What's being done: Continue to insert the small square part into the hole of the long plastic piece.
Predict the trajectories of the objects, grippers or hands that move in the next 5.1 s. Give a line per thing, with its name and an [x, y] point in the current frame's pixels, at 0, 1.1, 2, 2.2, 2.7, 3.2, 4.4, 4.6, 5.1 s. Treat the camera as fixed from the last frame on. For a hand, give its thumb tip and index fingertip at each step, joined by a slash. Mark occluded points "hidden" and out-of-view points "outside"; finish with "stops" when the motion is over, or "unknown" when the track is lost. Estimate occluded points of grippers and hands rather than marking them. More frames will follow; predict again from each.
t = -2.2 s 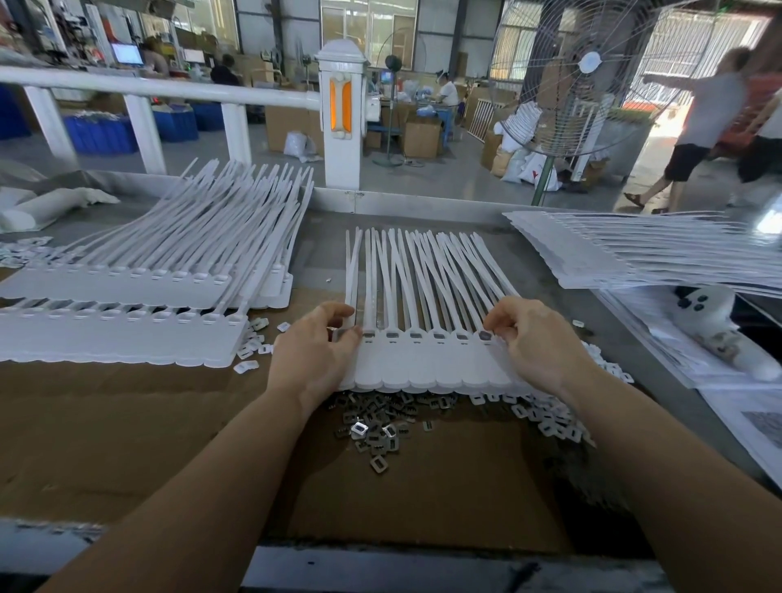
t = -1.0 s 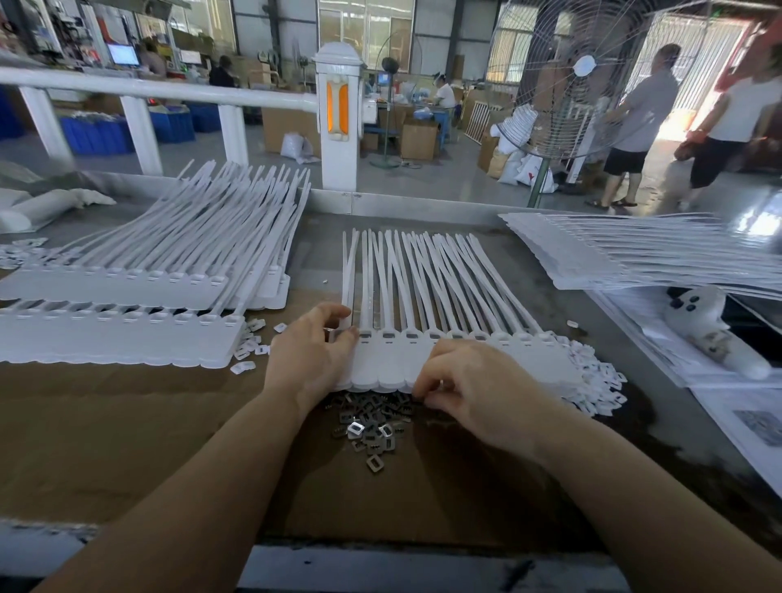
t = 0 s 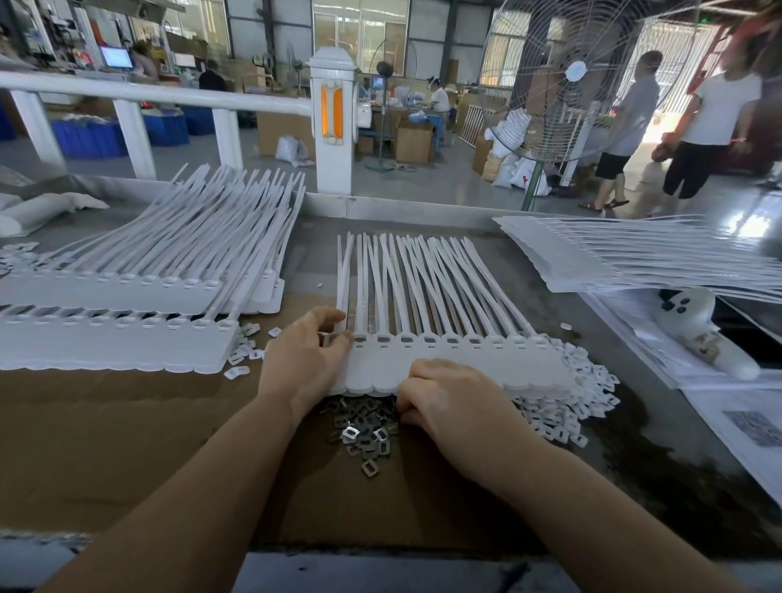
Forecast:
small square metal insert: [397, 412] [463, 343] [513, 321] [507, 329] [495, 337] [496, 335] [496, 340] [496, 339] hidden
right hand: [395, 395]/[389, 393] [468, 339]/[465, 347] [513, 322]/[513, 319] [507, 329]/[505, 329] [502, 330]/[492, 338] [509, 325]/[491, 330] [512, 324]/[493, 335] [505, 330]/[491, 335] [498, 327]/[493, 332]

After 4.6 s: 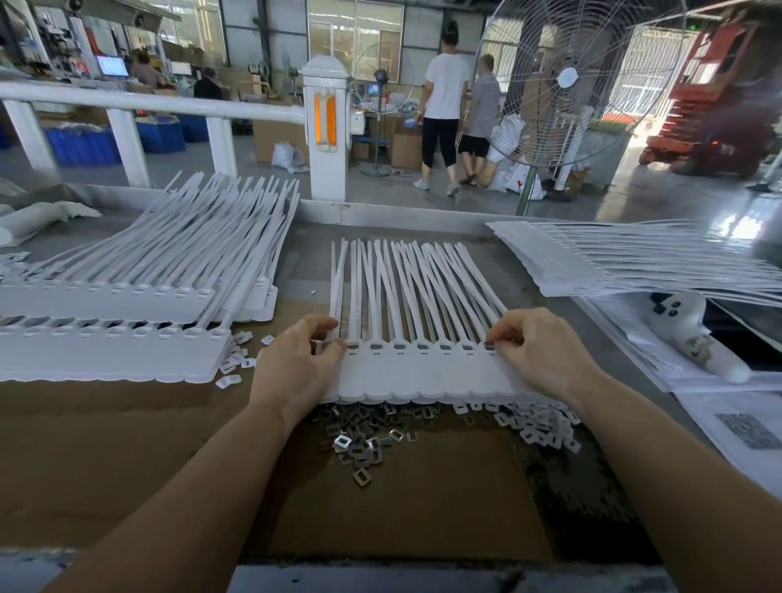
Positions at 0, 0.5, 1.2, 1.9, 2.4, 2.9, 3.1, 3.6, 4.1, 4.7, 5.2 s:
right hand: [498, 336]/[484, 341] [492, 332]/[486, 338] [498, 337]/[483, 340] [508, 342]/[486, 344] [507, 336]/[484, 345] [510, 333]/[489, 339] [510, 330]/[491, 334] [523, 329]/[514, 322] [517, 332]/[516, 311] [517, 324]/[521, 304] [514, 325]/[521, 306]

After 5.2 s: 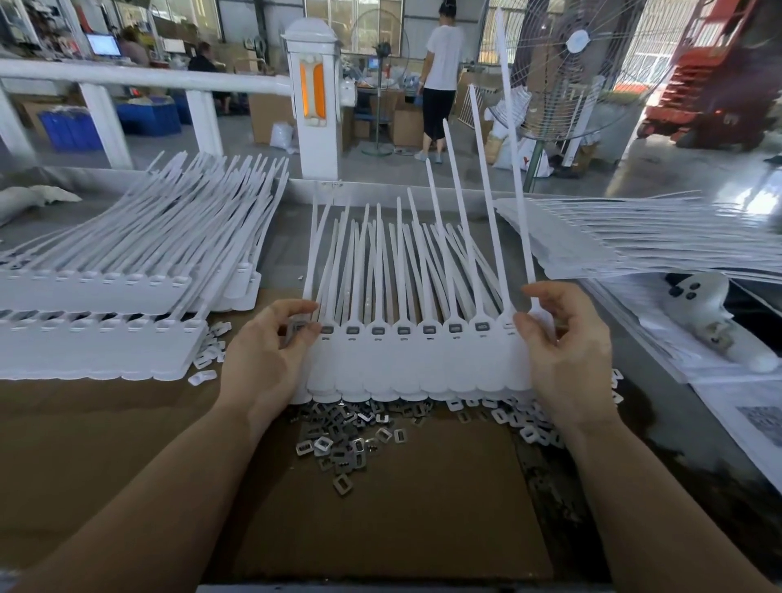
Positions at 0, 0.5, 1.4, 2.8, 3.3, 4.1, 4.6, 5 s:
left hand: [318, 319]/[319, 301] [315, 316]/[314, 300] [410, 323]/[421, 319] [445, 340]/[439, 320] stops
right hand: [515, 312]/[522, 292] [514, 317]/[513, 300] [512, 338]/[504, 332] [504, 324]/[481, 331] [496, 332]/[470, 327] [505, 330]/[474, 330] [503, 330]/[479, 340] [500, 324]/[470, 333]

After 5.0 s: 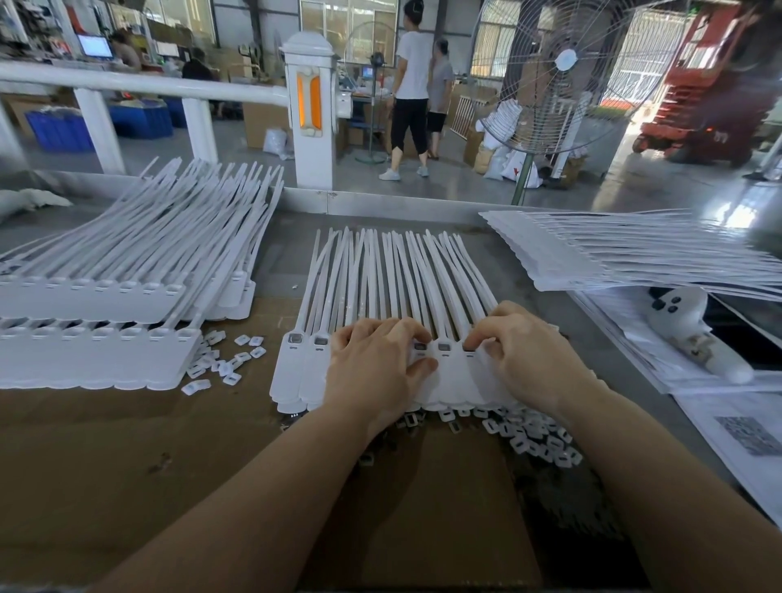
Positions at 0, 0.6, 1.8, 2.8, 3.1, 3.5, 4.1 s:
right hand: [490, 335]/[462, 343] [494, 340]/[465, 341] [494, 347]/[463, 338] [496, 341]/[464, 340] [498, 344]/[463, 338] [500, 347]/[465, 340] [492, 334]/[474, 330]

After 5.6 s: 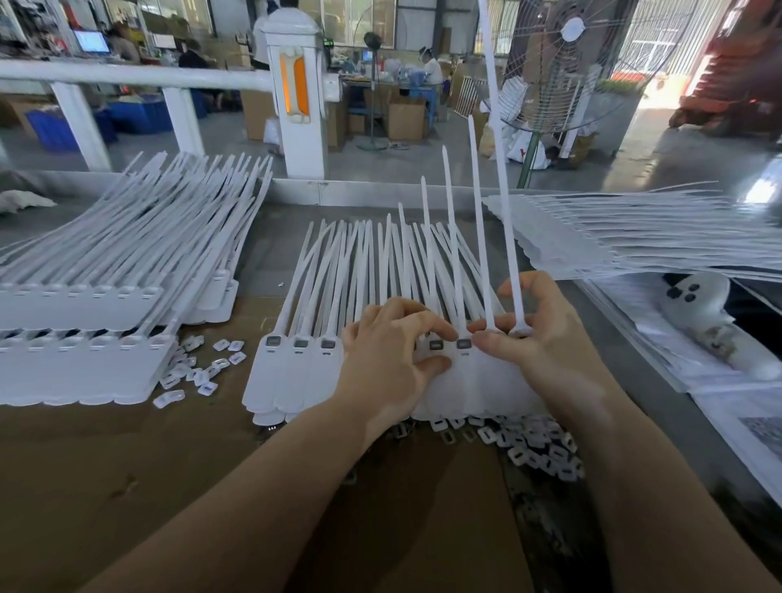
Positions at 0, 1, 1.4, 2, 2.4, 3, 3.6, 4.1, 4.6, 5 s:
white plastic seal-tie strip: [393, 342] [385, 334] [386, 336] [386, 336] [386, 337] [381, 336] [382, 346] [379, 345] stops
left hand: [454, 352]/[460, 335] [432, 346]/[455, 313] [440, 346]/[457, 324] [431, 352]/[456, 334] [430, 346]/[447, 337] [456, 335]/[454, 326] [428, 323]/[433, 320] [411, 335]/[418, 333] [415, 346]/[424, 342] [413, 339]/[403, 322]
right hand: [470, 332]/[497, 292] [464, 324]/[486, 294] [463, 326]/[487, 295] [466, 324]/[487, 291] [466, 324]/[486, 292] [465, 325]/[486, 291] [469, 325]/[466, 287] [480, 329]/[494, 287] [420, 338]/[412, 333] [420, 339]/[410, 335]

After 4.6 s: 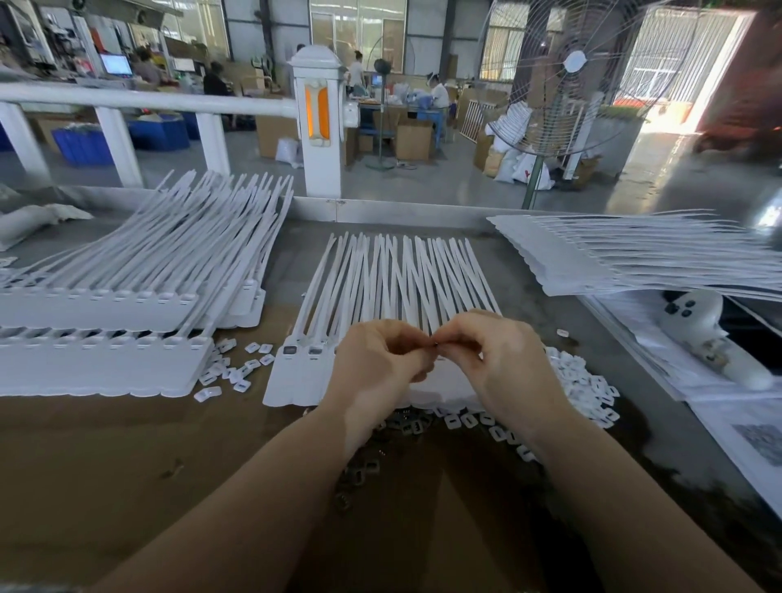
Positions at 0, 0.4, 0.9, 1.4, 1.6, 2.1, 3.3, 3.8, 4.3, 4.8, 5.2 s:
small square metal insert: [434, 345] [431, 343] [422, 336] [467, 338] [474, 344] [463, 351] hidden hidden hidden hidden hidden
left hand: [432, 350]/[441, 347] [431, 343]/[422, 328] [419, 341]/[415, 325] [346, 309]/[352, 302] [293, 315]/[296, 310] [302, 329]/[289, 320] [302, 330]/[292, 318] [303, 330]/[293, 320] stops
right hand: [437, 343]/[430, 338] [437, 344]/[428, 340] [426, 338]/[423, 327] [473, 337]/[464, 337] [481, 341]/[478, 342] [472, 350]/[472, 354] [440, 362]/[423, 357] [366, 420]/[355, 405] [420, 383]/[412, 385] [428, 437]/[414, 434] [407, 432]/[411, 421]

